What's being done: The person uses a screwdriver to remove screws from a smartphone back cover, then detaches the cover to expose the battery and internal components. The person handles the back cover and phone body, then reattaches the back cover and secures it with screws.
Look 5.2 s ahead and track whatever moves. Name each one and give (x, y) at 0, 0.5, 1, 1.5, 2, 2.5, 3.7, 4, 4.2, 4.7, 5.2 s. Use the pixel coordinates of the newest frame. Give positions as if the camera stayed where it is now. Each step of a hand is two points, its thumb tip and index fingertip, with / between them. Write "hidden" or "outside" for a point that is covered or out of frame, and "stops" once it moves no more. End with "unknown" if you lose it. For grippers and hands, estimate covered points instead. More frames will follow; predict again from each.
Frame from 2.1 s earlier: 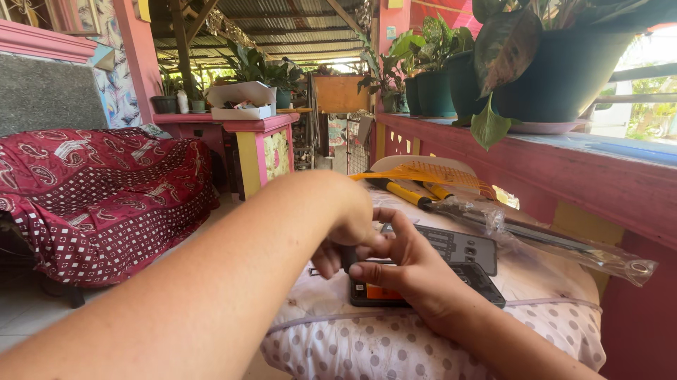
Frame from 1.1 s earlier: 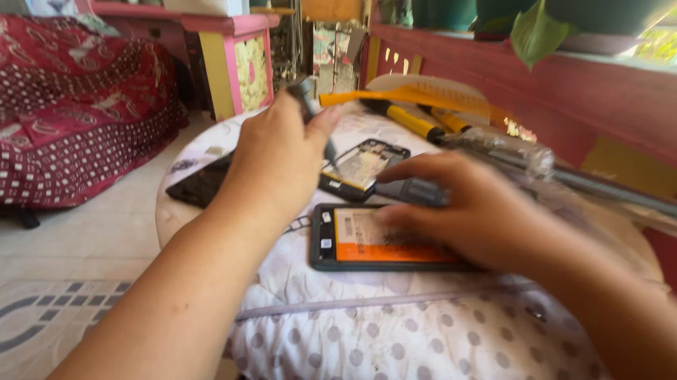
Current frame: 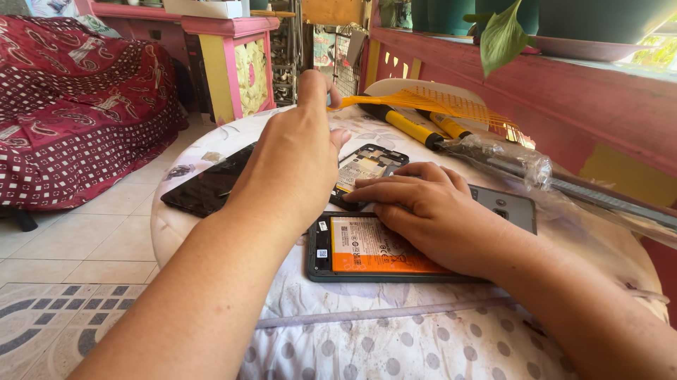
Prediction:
gray precision screwdriver: (334, 138) (339, 161) (335, 136) hidden hidden hidden hidden hidden hidden hidden hidden
left hand: (344, 130)/(325, 102) (347, 136)/(332, 109) (346, 148)/(337, 110) (338, 154)/(340, 109) (338, 150)/(332, 106) (339, 142)/(336, 107) (331, 163)/(327, 117) (349, 156)/(334, 101) (348, 142)/(328, 90) (342, 150)/(335, 106) (354, 153)/(316, 96)
right hand: (382, 218)/(348, 200) (378, 220)/(348, 201) (380, 224)/(346, 201) (375, 226)/(350, 200) (370, 225)/(350, 202) (371, 225)/(351, 202) (371, 224)/(345, 204) (373, 219)/(344, 199) stops

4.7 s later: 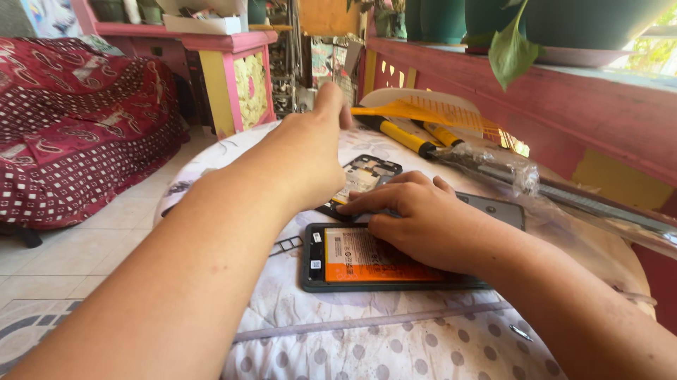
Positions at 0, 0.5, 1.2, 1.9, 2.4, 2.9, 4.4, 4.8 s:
gray precision screwdriver: hidden hidden (330, 148) (339, 134) (449, 172) (480, 191) hidden hidden
left hand: (337, 162)/(329, 119) (349, 164)/(311, 110) (352, 168)/(336, 109) (367, 146)/(335, 95) (480, 191)/(451, 122) (498, 203)/(483, 136) (499, 186)/(494, 155) (518, 180)/(513, 144)
right hand: (370, 229)/(344, 211) (372, 229)/(343, 213) (371, 228)/(342, 209) (407, 205)/(386, 181) (484, 296)/(465, 210) (487, 296)/(466, 222) (478, 286)/(465, 211) (481, 287)/(461, 213)

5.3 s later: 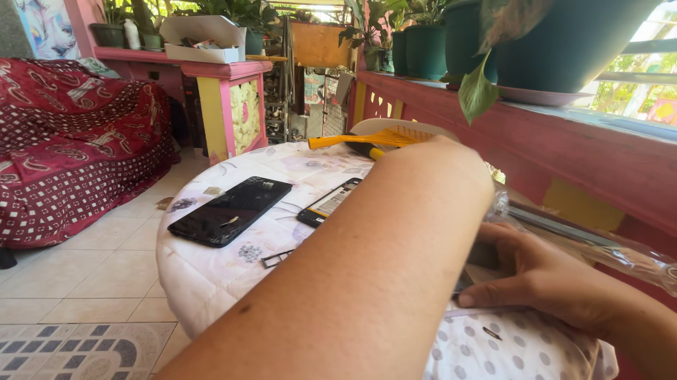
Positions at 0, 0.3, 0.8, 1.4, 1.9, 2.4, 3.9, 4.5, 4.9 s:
left hand: (479, 176)/(470, 141) (472, 166)/(460, 129) (481, 169)/(468, 129) (491, 178)/(479, 136) (508, 188)/(494, 146) (509, 184)/(488, 141) (484, 134)/(486, 128) (480, 169)/(482, 153) (476, 167)/(483, 154)
right hand: (464, 301)/(446, 236) (484, 299)/(474, 239) (492, 277)/(483, 247) (486, 281)/(473, 246) (490, 263)/(470, 239) (476, 216)/(459, 204) (460, 230)/(436, 215) (467, 227)/(450, 215) (459, 225)/(446, 217)

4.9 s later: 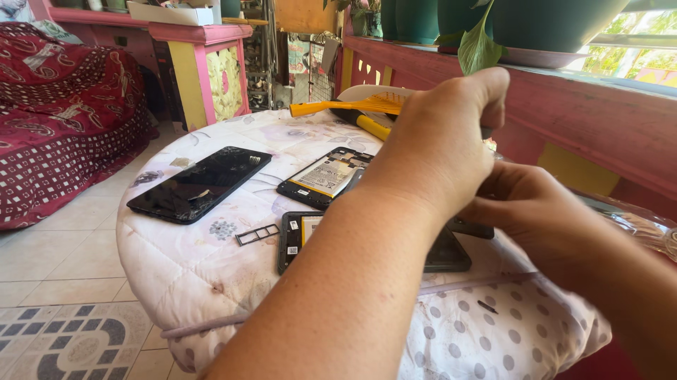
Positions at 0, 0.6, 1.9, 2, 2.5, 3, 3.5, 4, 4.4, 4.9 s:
gray precision screwdriver: (487, 133) (479, 128) hidden hidden (280, 129) (282, 129) (298, 127) (313, 105) (308, 121) (302, 141)
left hand: (478, 131)/(487, 114) (461, 133)/(480, 113) (397, 88)/(384, 63) (335, 79)/(314, 49) (297, 133)/(272, 79) (300, 134)/(277, 75) (316, 136)/(309, 99) (302, 129)/(305, 97) (294, 133)/(268, 92) (286, 130)/(302, 103)
right hand: (457, 198)/(441, 190) (457, 203)/(442, 194) (400, 203)/(411, 145) (371, 205)/(363, 167) (338, 213)/(330, 195) (336, 216)/(330, 198) (333, 219)/(329, 198) stops

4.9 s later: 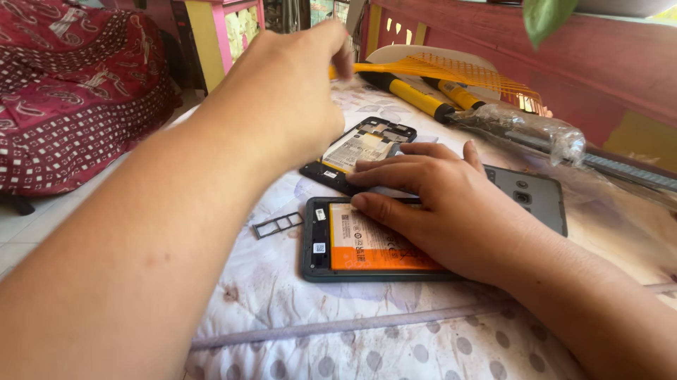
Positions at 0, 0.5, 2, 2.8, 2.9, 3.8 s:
gray precision screwdriver: (332, 114) (325, 137) (324, 151) (319, 145) (317, 140) hidden
left hand: (314, 101)/(332, 69) (329, 110)/(350, 84) (321, 118)/(325, 69) (325, 117)/(304, 66) (330, 115)/(302, 80) (324, 123)/(305, 79)

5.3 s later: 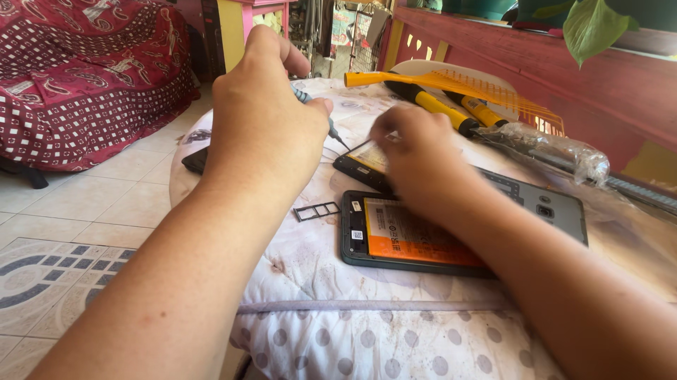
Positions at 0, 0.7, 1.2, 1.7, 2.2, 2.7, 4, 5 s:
gray precision screwdriver: (309, 103) (330, 85) (330, 82) (302, 103) (349, 101) (366, 112) (350, 169) (352, 179)
left hand: (325, 104)/(294, 70) (349, 78)/(318, 43) (351, 74)/(319, 38) (335, 79)/(288, 4) (368, 111)/(342, 15) (376, 128)/(384, 34) (376, 166)/(347, 157) (353, 191)/(330, 167)
right hand: (377, 139)/(375, 138) (393, 133)/(424, 103) (393, 134)/(433, 102) (393, 213)/(398, 178) (371, 278)/(383, 194) (372, 276)/(382, 195) (369, 301)/(381, 215) (376, 310)/(392, 220)

